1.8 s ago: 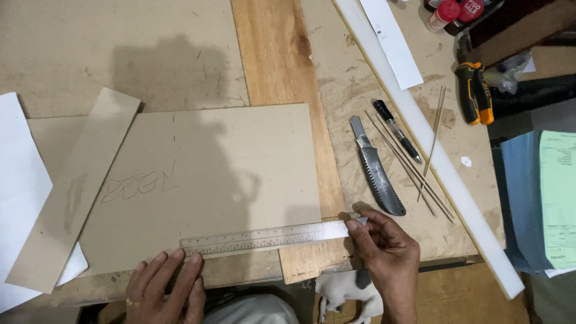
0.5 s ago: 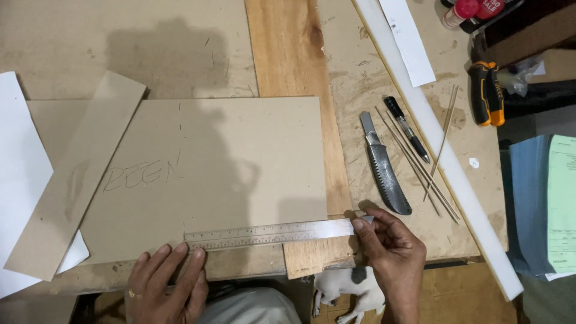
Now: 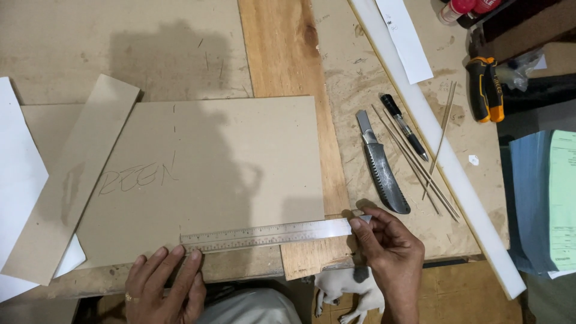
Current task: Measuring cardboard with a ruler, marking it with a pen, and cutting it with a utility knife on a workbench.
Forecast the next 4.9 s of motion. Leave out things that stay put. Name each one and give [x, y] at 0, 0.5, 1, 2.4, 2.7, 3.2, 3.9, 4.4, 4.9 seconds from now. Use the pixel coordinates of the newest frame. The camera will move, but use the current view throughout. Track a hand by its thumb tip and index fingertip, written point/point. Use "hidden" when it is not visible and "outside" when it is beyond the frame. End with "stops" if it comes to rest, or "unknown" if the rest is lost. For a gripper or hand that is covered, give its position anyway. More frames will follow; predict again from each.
left hand: [196, 270]/[199, 256] [195, 269]/[198, 257] [202, 273]/[202, 255] [205, 275]/[211, 251] [203, 272]/[209, 251] stops

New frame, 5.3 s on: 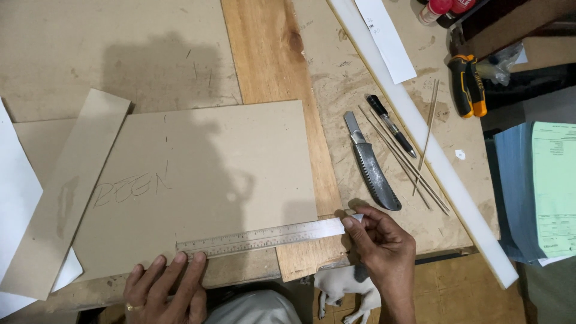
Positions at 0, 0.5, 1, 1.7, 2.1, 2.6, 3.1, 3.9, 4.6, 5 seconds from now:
steel ruler: [270, 236] [269, 236] [269, 236] [269, 235] [270, 235] [269, 236] [269, 235] [269, 235] [285, 226] [285, 225]
left hand: [188, 277]/[201, 259] [187, 275]/[201, 259] [187, 274]/[201, 259] [186, 277]/[203, 257] [187, 279]/[204, 258] [187, 278]/[204, 258] [186, 276]/[203, 256] [201, 280]/[207, 258] [205, 275]/[204, 257] [209, 273]/[206, 254]
right hand: [347, 221]/[352, 206] [347, 223]/[352, 207] [347, 222]/[351, 209] [347, 223]/[355, 208] [347, 223]/[352, 209] [347, 223]/[355, 207] [347, 221]/[354, 205] [351, 216]/[360, 209] [366, 206]/[372, 192] [365, 207]/[371, 195]

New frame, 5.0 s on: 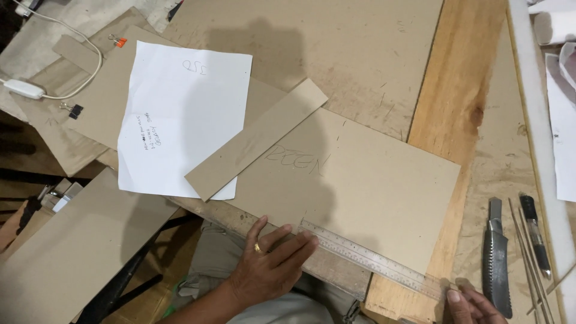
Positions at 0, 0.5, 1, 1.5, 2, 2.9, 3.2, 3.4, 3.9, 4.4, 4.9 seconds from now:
left hand: [301, 258]/[314, 242] [296, 260]/[314, 245] [293, 258]/[309, 245] [292, 255]/[307, 244] [292, 259]/[307, 244] [295, 261]/[313, 245] [298, 260]/[311, 245] [296, 259]/[311, 244] [301, 257]/[317, 241] [302, 253]/[319, 241] [314, 274]/[314, 240]

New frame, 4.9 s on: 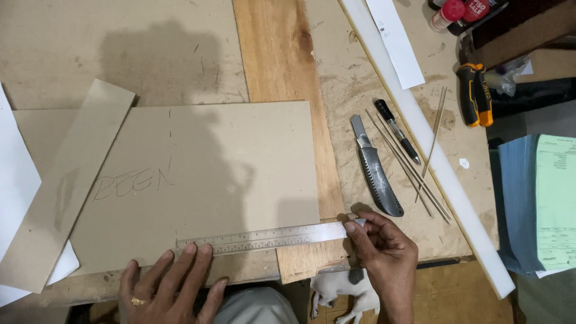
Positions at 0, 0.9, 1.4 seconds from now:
left hand: [225, 280]/[207, 250] [230, 283]/[207, 250] [235, 288]/[202, 254]
right hand: [350, 227]/[357, 212] [374, 226]/[376, 208] [411, 148]/[412, 139]

